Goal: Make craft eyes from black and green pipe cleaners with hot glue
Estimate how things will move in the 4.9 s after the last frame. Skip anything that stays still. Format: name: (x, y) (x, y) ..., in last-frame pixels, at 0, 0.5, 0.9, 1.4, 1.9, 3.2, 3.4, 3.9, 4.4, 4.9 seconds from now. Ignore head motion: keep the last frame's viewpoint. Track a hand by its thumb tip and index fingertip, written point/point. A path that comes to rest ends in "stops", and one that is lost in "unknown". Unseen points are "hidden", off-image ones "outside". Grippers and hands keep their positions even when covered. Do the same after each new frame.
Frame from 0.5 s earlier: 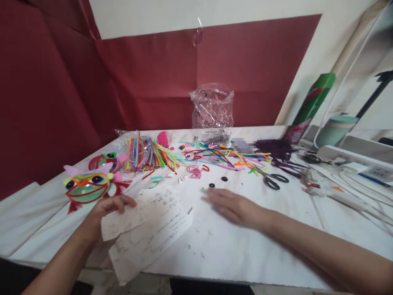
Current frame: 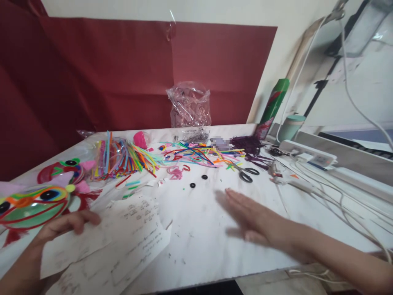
torn white paper with handwriting: (114, 250) (113, 254) (109, 257) (106, 260) (111, 258) (110, 256) (109, 255) (107, 256) (95, 262) (212, 246)
black coiled pipe cleaner disc: (192, 185) (192, 185) (192, 185) (192, 185) (192, 185) (192, 185) (192, 185) (180, 182) stops
left hand: (82, 234)/(77, 235) (88, 240)/(80, 237) (85, 244)/(76, 241) (83, 250)/(72, 242) (84, 244)/(76, 239) (76, 243)/(70, 242) (77, 245)/(70, 243) (74, 245)/(68, 245) (60, 247)/(61, 244) (166, 220)/(162, 222)
right hand: (241, 235)/(225, 198) (228, 237)/(214, 206) (218, 254)/(208, 213) (225, 254)/(210, 210) (234, 273)/(214, 231) (194, 184)/(191, 186) (193, 179)/(189, 182) (189, 186)/(184, 190) (185, 204)/(184, 212) (216, 205)/(207, 205)

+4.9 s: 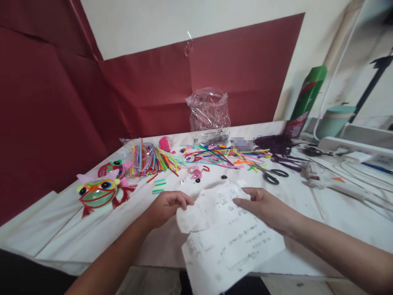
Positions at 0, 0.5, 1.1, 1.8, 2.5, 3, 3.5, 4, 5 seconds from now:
torn white paper with handwriting: (228, 235) (234, 227) (228, 222) (221, 236) (229, 231) (232, 241) (232, 244) (236, 237) (235, 230)
left hand: (188, 208)/(185, 210) (209, 202)/(209, 194) (206, 196)/(203, 197) (190, 211)/(187, 219) (193, 197)/(198, 183) (191, 210)/(193, 203) (188, 220)/(190, 216) (218, 223)/(220, 211) (233, 241)/(230, 215)

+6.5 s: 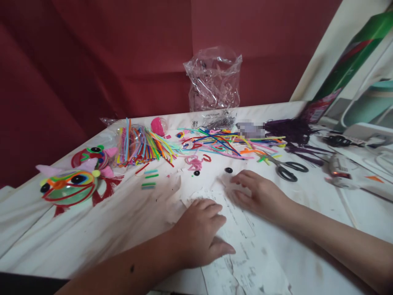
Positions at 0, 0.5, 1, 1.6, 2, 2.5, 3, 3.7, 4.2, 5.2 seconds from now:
black coiled pipe cleaner disc: (228, 170) (228, 170) (228, 170) (213, 198) (212, 199) (222, 173) hidden hidden (223, 172) (223, 172)
black coiled pipe cleaner disc: (196, 173) (196, 173) (196, 173) (196, 173) (196, 173) (196, 173) (196, 173) (213, 176) (211, 196) (234, 188)
left hand: (235, 250)/(228, 224) (231, 249)/(227, 228) (226, 245)/(227, 228) (212, 203)/(213, 200) (209, 202)/(209, 205) (211, 211)/(214, 218) (222, 228)/(223, 224) (211, 205)/(213, 211) (212, 198)/(210, 204) (222, 235)/(226, 224)
right hand: (234, 194)/(233, 193) (244, 175)/(239, 177) (233, 170)/(229, 171) (212, 200)/(219, 202) (212, 201)/(215, 208) (224, 174)/(228, 180) (210, 169)/(206, 173) (211, 180)/(211, 183) (216, 193)/(213, 196) (236, 186)/(239, 192)

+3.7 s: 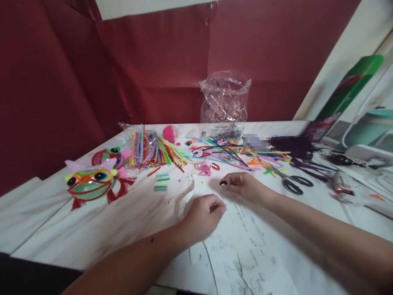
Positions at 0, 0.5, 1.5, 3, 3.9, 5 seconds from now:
white hot glue gun: (362, 194) (362, 194) (362, 194) (380, 178) (286, 215) (284, 215)
black coiled pipe cleaner disc: (223, 183) (224, 199) (244, 195) (246, 191) stops
left hand: (223, 208)/(226, 214) (225, 201)/(223, 207) (233, 238)/(237, 228) (234, 236)/(236, 228) (237, 241)/(234, 228) (238, 242)/(234, 230)
right hand: (222, 185)/(221, 188) (229, 196)/(226, 200) (245, 194)/(248, 200) (371, 194)/(364, 193) (285, 228)/(281, 238) (285, 232)/(277, 229)

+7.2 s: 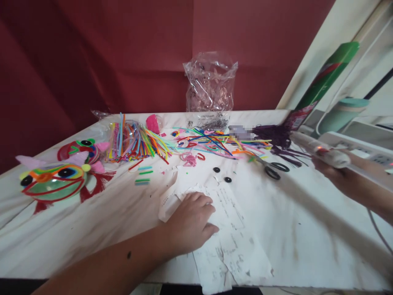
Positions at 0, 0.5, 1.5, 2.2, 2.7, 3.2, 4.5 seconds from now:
white hot glue gun: (321, 151) (320, 171) (315, 179) stops
black coiled pipe cleaner disc: (228, 179) (228, 179) (228, 179) (231, 183) (216, 197) stops
right hand: (315, 165)/(316, 164) (315, 175)/(314, 169) (230, 179)/(231, 183) (232, 182)/(234, 185) (218, 194)/(221, 196) (218, 194)/(218, 196) (219, 196)/(214, 200)

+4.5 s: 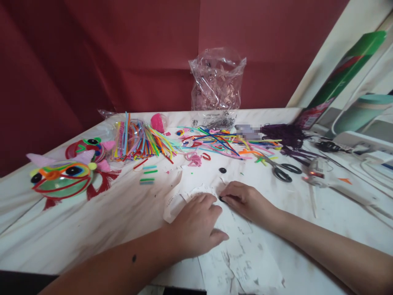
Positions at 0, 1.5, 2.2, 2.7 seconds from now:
left hand: (226, 239)/(219, 220) (228, 219)/(229, 212) (134, 176)/(140, 180) (144, 175)/(144, 180)

